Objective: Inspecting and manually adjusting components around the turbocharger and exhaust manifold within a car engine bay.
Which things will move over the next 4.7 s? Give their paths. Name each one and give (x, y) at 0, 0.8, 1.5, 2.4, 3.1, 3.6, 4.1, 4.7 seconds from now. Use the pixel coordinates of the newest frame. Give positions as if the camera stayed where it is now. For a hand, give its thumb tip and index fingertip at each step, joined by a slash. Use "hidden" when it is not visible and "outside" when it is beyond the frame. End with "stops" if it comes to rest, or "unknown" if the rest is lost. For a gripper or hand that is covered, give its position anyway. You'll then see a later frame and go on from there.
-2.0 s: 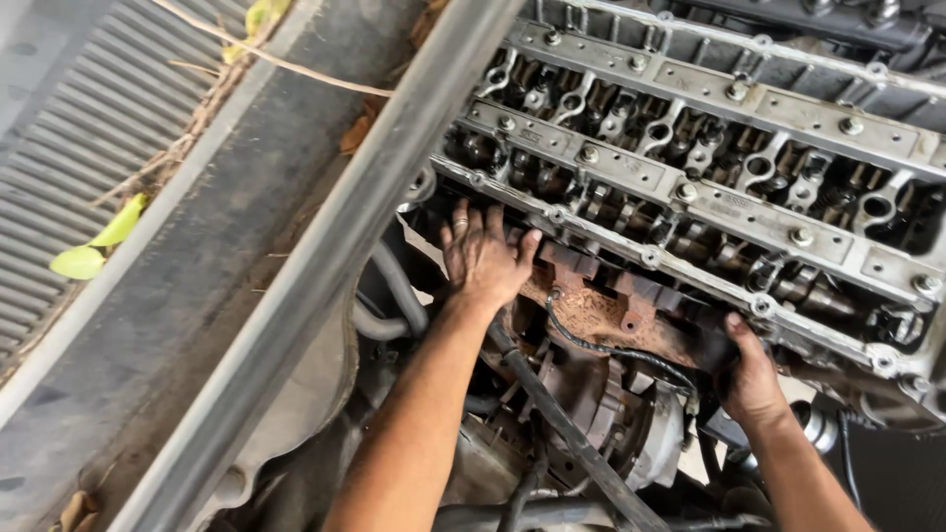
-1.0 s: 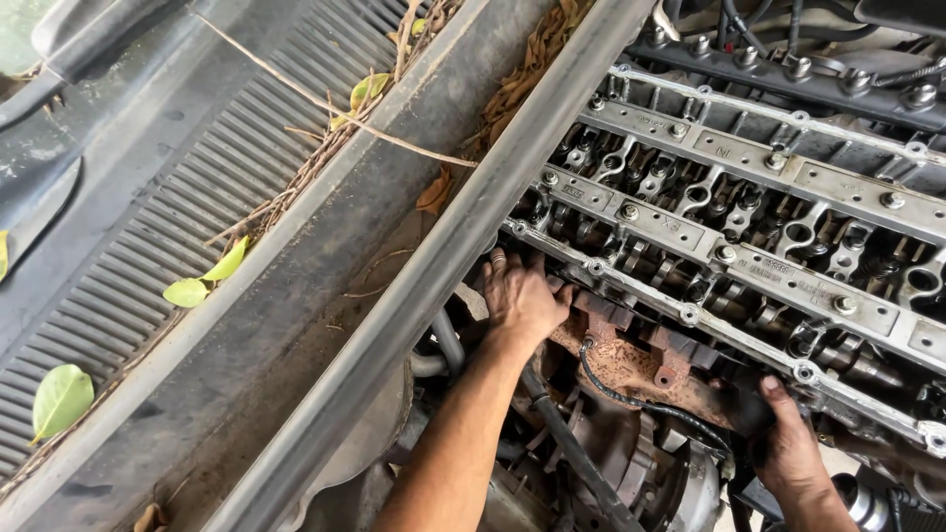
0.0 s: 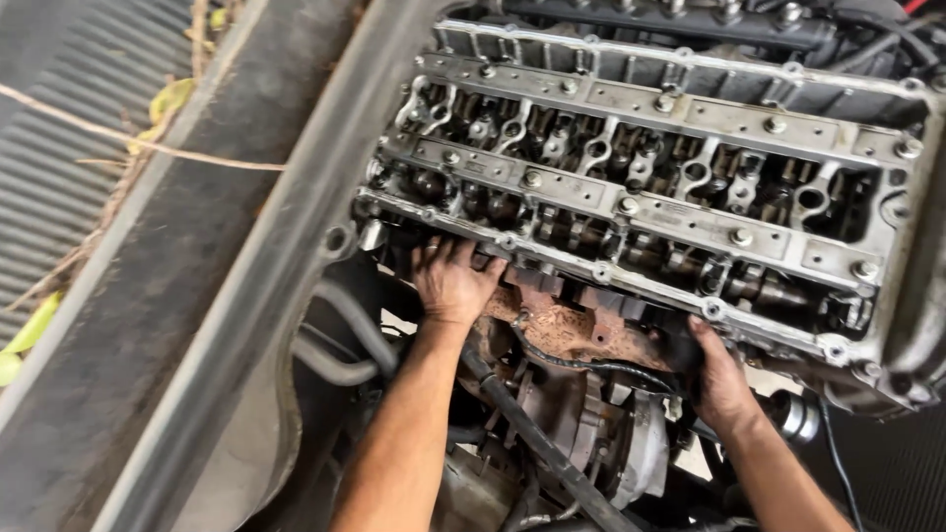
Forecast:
left hand: (496, 264)/(479, 246) (513, 274)/(509, 263) (531, 298)/(512, 286) (533, 398)/(514, 374) (535, 407)/(505, 395) (535, 409)/(506, 398) (538, 404)/(508, 388) (548, 403)/(514, 388)
right hand: (691, 322)/(685, 326) (687, 310)/(712, 331) (687, 330)/(716, 352) (685, 323)/(717, 343) (683, 315)/(716, 333) (682, 321)/(693, 328) (702, 331)/(720, 346) (707, 334)/(698, 325)

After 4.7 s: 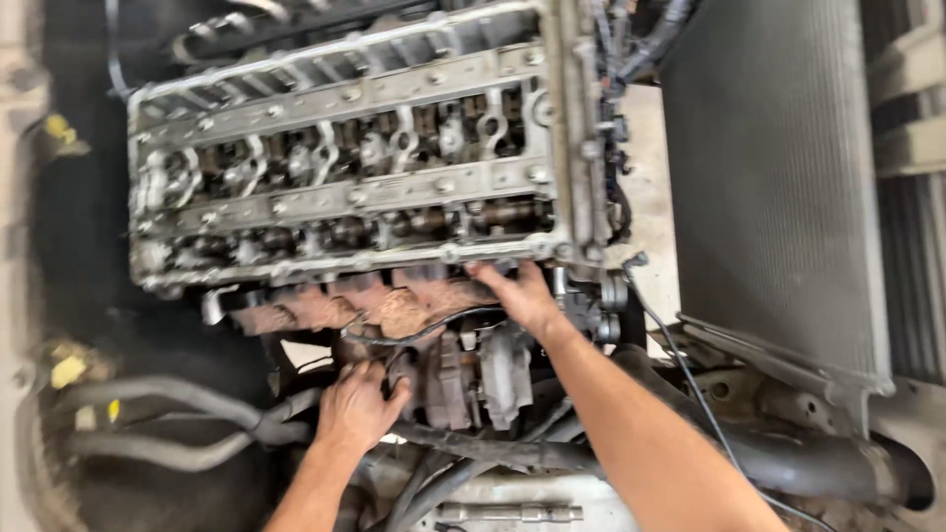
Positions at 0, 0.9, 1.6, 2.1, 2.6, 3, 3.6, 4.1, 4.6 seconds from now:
long black rubber hose: (443, 440) (458, 444) (450, 492) (443, 495) (447, 498) (453, 498) (520, 447) stops
left hand: (401, 381)/(374, 380) (432, 422)/(423, 415) (452, 470)/(453, 457) (425, 484)/(418, 486) (448, 465)/(446, 457) (466, 452)/(463, 452) (510, 395)/(494, 359) (514, 389)/(493, 329) (506, 393)/(494, 336)
right hand: (476, 270)/(481, 261) (535, 425)/(535, 417) (540, 423)/(523, 418) (530, 419)/(531, 411) (531, 344)/(518, 361) (511, 335)/(505, 331) (487, 315)/(528, 269) (464, 288)/(490, 264) (468, 293)/(489, 275)

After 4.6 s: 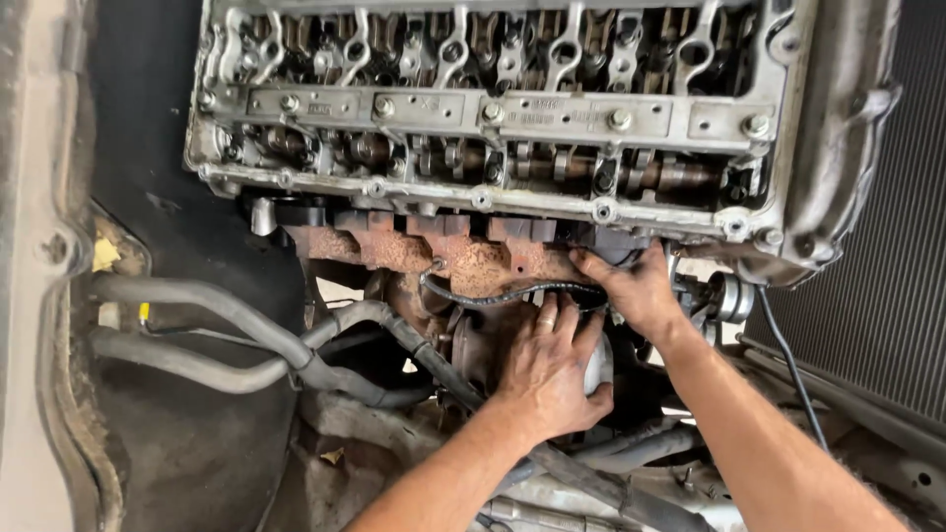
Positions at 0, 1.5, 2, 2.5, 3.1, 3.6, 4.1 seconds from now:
rusty exhaust manifold with turbocharger: (480, 267) hidden outside stops

